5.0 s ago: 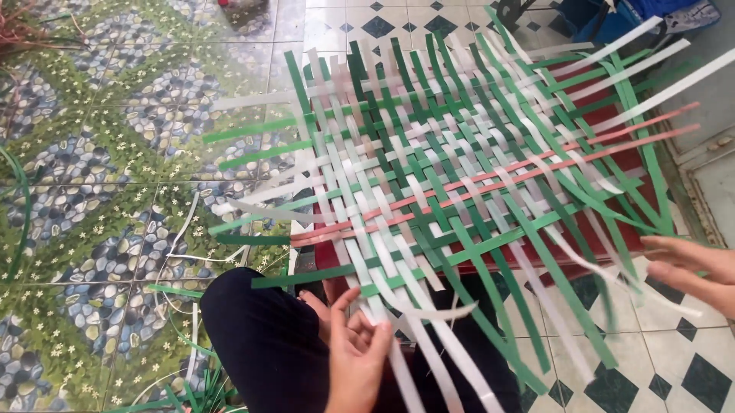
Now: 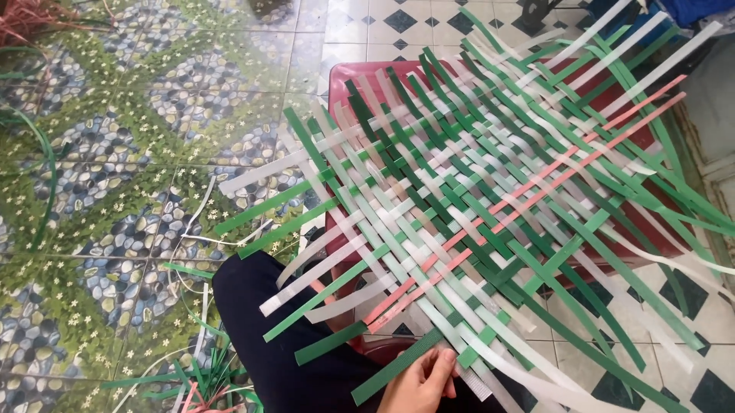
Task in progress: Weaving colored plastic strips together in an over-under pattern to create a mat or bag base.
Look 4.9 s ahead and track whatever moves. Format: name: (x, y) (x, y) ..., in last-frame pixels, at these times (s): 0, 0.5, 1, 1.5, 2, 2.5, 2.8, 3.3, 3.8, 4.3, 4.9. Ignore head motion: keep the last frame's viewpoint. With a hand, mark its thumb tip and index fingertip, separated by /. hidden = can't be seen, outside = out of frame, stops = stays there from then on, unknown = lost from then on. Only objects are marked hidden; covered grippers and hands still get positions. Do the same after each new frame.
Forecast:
woven mat of green, white and pink plastic strips: (471, 201) (473, 206) (469, 206) (466, 207) (456, 213) (463, 208) (467, 206) (469, 205) (466, 208) stops
left hand: (451, 350)/(454, 380) (448, 359)/(447, 387) (453, 354)/(453, 383) (452, 353)/(451, 387) (449, 348)/(454, 357) (446, 353)/(447, 361) (437, 347)/(446, 380) (440, 351)/(443, 375) (439, 350)/(441, 376) (441, 349)/(442, 379) (441, 349)/(446, 387)

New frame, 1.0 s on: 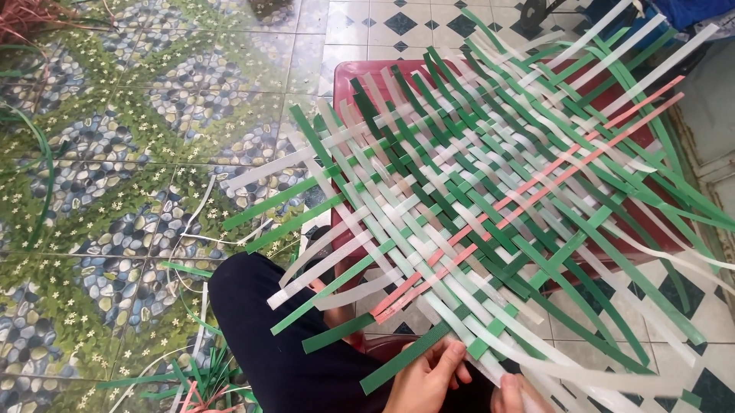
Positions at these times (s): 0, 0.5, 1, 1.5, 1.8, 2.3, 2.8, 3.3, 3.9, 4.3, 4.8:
left hand: (462, 340)/(463, 369) (461, 341)/(460, 374) (458, 335)/(462, 345) (456, 340)/(456, 349) (446, 335)/(456, 367) (450, 339)/(453, 362) (448, 337)/(451, 363) (450, 337)/(452, 366) (451, 336)/(456, 373) (453, 339)/(457, 366) (469, 354)/(464, 370)
right hand: (505, 375)/outside (476, 378)/(466, 386) (283, 353)/(279, 387) (473, 385)/(464, 366) (502, 372)/(482, 378) (512, 376)/(513, 382) (503, 379)/outside (504, 378)/outside (501, 376)/(490, 403) (496, 379)/(494, 411) (500, 387)/(487, 377)

